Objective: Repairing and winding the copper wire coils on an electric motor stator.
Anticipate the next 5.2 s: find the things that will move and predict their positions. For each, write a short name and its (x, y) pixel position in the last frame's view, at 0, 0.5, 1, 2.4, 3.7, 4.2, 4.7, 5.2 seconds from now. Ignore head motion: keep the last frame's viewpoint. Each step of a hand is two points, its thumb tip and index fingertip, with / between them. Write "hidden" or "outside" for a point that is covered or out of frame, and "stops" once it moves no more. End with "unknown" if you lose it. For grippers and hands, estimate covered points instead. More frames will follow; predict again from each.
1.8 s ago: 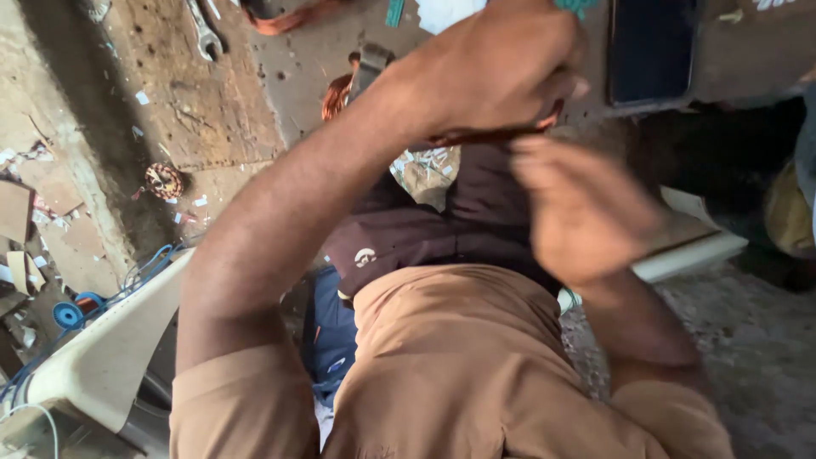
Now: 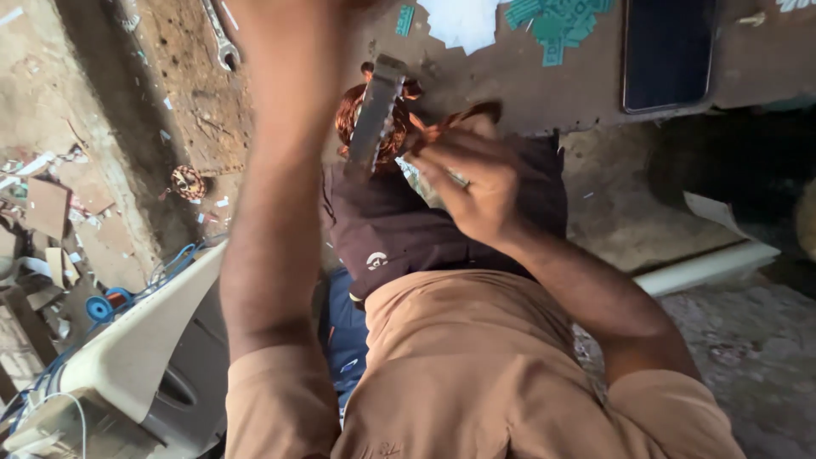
left hand: outside/(377, 1) (368, 134)/(364, 127) (359, 139)/(370, 125) (358, 114)/(350, 103) (356, 115)/(362, 105) (356, 120)/(358, 97) (339, 126)/(347, 112) (374, 115)/(375, 102)
right hand: (419, 162)/(415, 147) (404, 165)/(407, 163) (396, 159)/(401, 148) (402, 162)/(396, 153) (408, 175)/(395, 154) (441, 160)/(431, 138) (466, 159)/(486, 154) (422, 140)/(410, 124)

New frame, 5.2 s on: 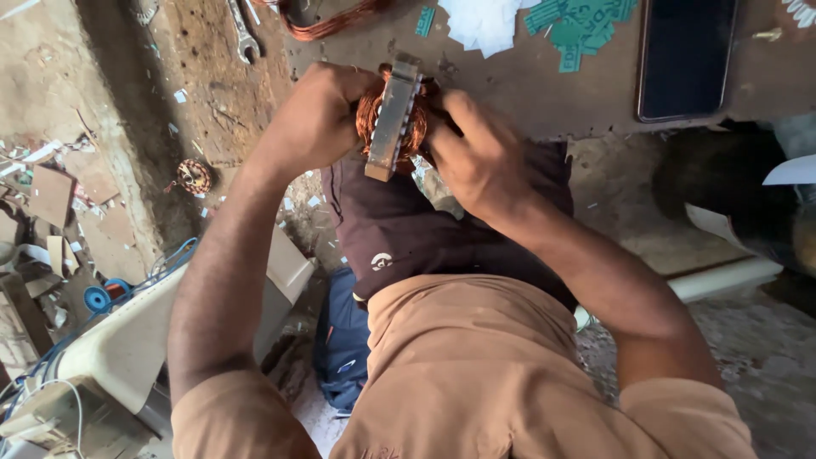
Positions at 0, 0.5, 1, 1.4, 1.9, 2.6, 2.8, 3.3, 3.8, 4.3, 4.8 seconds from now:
motor stator with copper windings: (393, 120) (385, 112) (382, 111) (390, 113) (393, 114) (377, 109) (373, 109) (378, 112) stops
left hand: (389, 106)/(391, 93) (358, 109)/(379, 96) (372, 92)/(376, 78) (369, 97)/(373, 80) (376, 103)/(379, 81) (368, 91)/(367, 72) (360, 95)/(360, 75) (372, 94)/(368, 74) (371, 97)/(372, 74) (372, 93)/(376, 76) (385, 78)/(381, 45)
right hand: (436, 133)/(425, 117) (464, 135)/(462, 118) (434, 120)/(423, 99) (433, 116)/(429, 98) (432, 112)/(433, 97) (426, 104)/(434, 94) (427, 110)/(429, 95) (425, 108)/(440, 101) (422, 106)/(432, 99) (426, 106)/(436, 100) (431, 108)/(432, 94)

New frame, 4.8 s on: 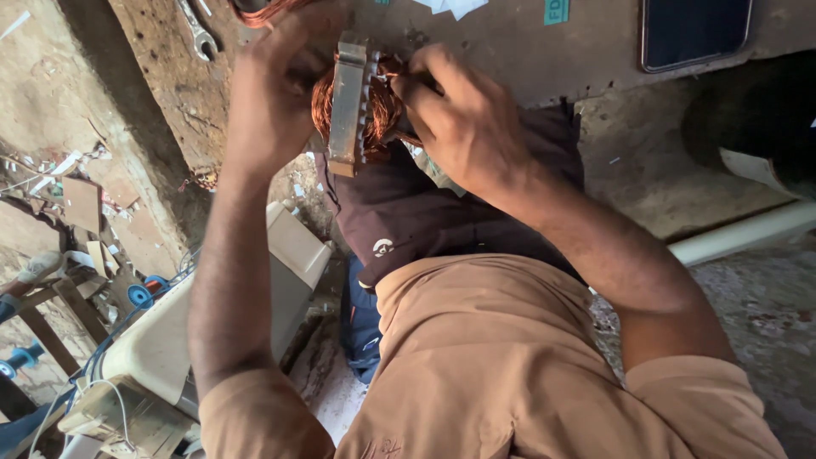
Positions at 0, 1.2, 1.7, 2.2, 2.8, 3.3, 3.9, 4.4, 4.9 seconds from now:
motor stator with copper windings: (349, 107) (346, 109) (346, 118) (333, 119) (341, 116) (334, 127) (330, 131) (356, 130) (341, 120)
left hand: (349, 71)/(341, 35) (340, 98)/(332, 100) (345, 80)/(334, 53) (371, 111)/(363, 46) (371, 103)/(370, 50) (370, 98)/(349, 49) (354, 100)/(329, 51) (365, 105)/(375, 56) (367, 91)/(371, 53)
right hand: (403, 97)/(402, 82) (398, 158)/(387, 145) (464, 180)/(455, 156) (474, 145)/(445, 155) (484, 124)/(466, 133) (528, 135)/(511, 108) (447, 97)/(419, 50) (420, 159)/(411, 167) (385, 159)/(379, 144)

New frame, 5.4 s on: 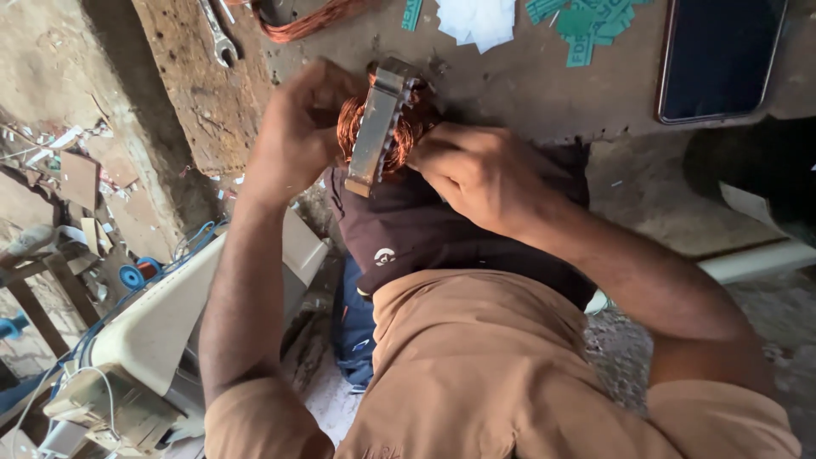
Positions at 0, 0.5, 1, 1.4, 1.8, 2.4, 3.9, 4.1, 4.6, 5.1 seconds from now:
motor stator with copper windings: (379, 128) (381, 123) (379, 129) (378, 129) (381, 131) (372, 128) (352, 132) (361, 134) (370, 135) (363, 137)
left hand: (375, 119)/(360, 89) (362, 117)/(362, 112) (381, 139)/(387, 140) (378, 133)/(387, 124) (372, 145)/(383, 139) (371, 133)/(377, 127) (353, 141)/(360, 119) (352, 141)/(359, 124) (349, 146)/(350, 132) (363, 124)/(348, 111)
right hand: (420, 168)/(417, 162) (418, 155)/(424, 152) (424, 163)/(415, 158) (412, 161)/(420, 154) (416, 168)/(426, 168) (410, 158)/(419, 154) (395, 161)/(397, 137) (395, 164)/(402, 141) (398, 160)/(394, 135) (405, 154)/(402, 152)

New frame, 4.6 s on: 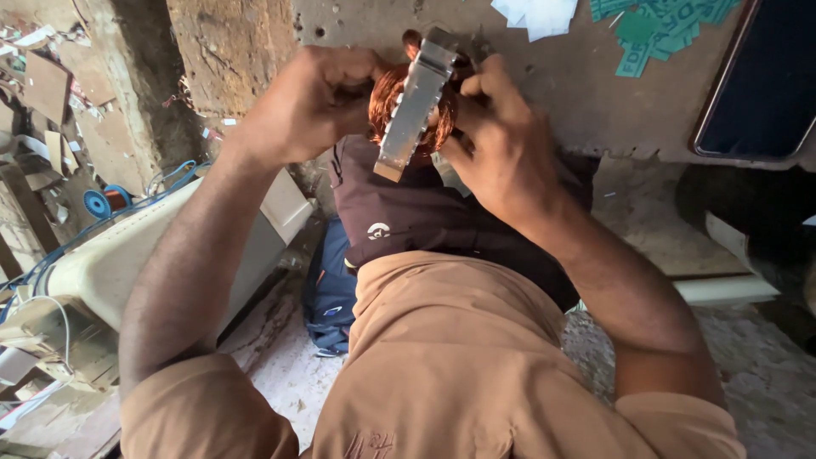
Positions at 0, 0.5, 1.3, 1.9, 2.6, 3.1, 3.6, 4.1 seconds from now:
motor stator with copper windings: (414, 105) (409, 105) (413, 109) (432, 107) (432, 107) (432, 107) (439, 115) (435, 116)
small white insulation paper piece: hidden hidden hidden (508, 112) (465, 233) hidden hidden hidden
left hand: (384, 112)/(388, 98) (406, 91)/(392, 74) (395, 98)/(431, 60) (374, 101)/(384, 42) (450, 235)/(454, 220) (209, 136)/(237, 149) (404, 71)/(401, 52) (420, 107)/(439, 79)
right hand: (433, 137)/(436, 109) (444, 132)/(444, 129) (445, 155)/(427, 146) (495, 158)/(508, 125) (471, 236)/(479, 224) (484, 171)/(488, 159) (452, 155)/(461, 151) (454, 145)/(456, 149)

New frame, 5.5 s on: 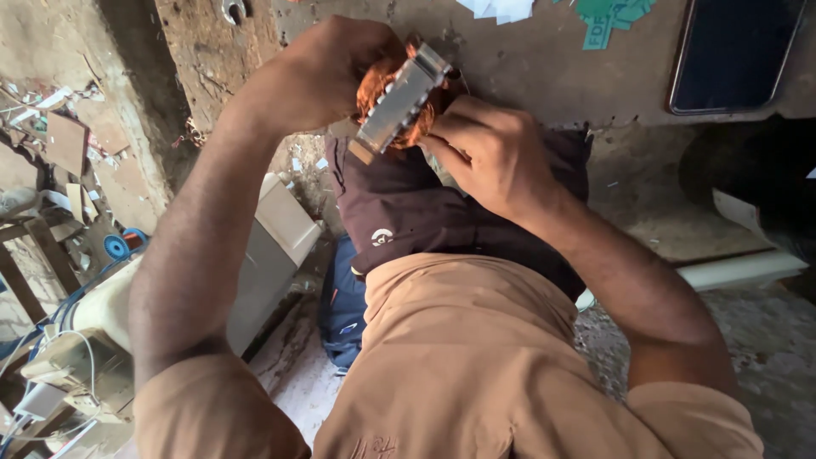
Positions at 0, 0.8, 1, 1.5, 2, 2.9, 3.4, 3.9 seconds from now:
left hand: (386, 93)/(401, 62) (387, 85)/(408, 64) (390, 81)/(411, 55) (386, 93)/(406, 54) (371, 82)/outside (360, 85)/outside (370, 84)/outside (398, 89)/outside
right hand: (424, 143)/(430, 132) (425, 137)/(433, 141) (422, 135)/(426, 136) (434, 126)/(424, 119) (423, 101)/(444, 72) (432, 87)/(448, 54) (435, 88)/(433, 64) (436, 93)/(443, 65)

